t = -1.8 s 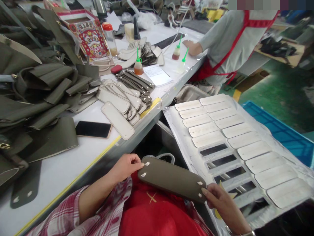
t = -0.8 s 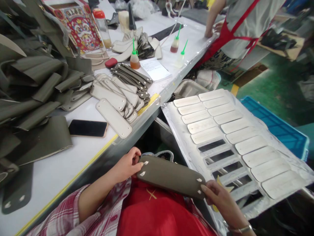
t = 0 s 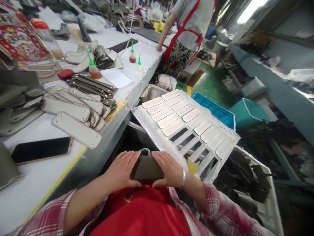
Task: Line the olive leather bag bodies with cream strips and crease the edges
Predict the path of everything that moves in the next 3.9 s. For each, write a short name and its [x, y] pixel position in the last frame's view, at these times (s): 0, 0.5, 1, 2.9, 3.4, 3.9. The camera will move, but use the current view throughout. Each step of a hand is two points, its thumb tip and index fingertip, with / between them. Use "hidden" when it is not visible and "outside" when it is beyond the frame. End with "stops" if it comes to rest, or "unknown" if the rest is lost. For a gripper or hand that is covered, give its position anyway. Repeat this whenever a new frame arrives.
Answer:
olive oval leather base panel: [147, 168] [147, 166] [146, 171] hidden hidden [141, 167]
left hand: [139, 183]/[140, 153] [142, 176]/[141, 157] [139, 184]/[143, 159] unknown
right hand: [154, 187]/[153, 154] [152, 180]/[150, 156] [153, 186]/[147, 165] unknown

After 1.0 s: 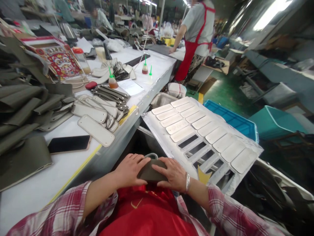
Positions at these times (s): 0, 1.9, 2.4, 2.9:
olive oval leather base panel: [152, 171] hidden hidden [147, 167]

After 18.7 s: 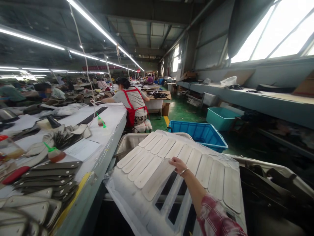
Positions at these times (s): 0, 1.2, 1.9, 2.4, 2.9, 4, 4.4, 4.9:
cream lining strip: [158, 179] hidden [137, 159] hidden outside outside outside outside

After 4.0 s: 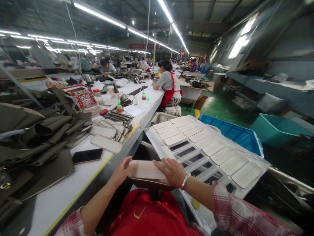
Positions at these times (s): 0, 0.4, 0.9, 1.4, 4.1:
cream lining strip: [147, 170] [147, 172] [156, 172] [157, 172] [153, 175]
olive leather bag body: [150, 183] [146, 182] [153, 182] [156, 183] [155, 187]
left hand: [133, 163]/[132, 158] [135, 167]/[133, 156] [153, 194]/[155, 180] [157, 190]/[170, 178] [132, 168]/[128, 176]
right hand: [160, 181]/[154, 161] [158, 185]/[153, 163] [173, 164]/[171, 158] [183, 178]/[176, 170] unknown

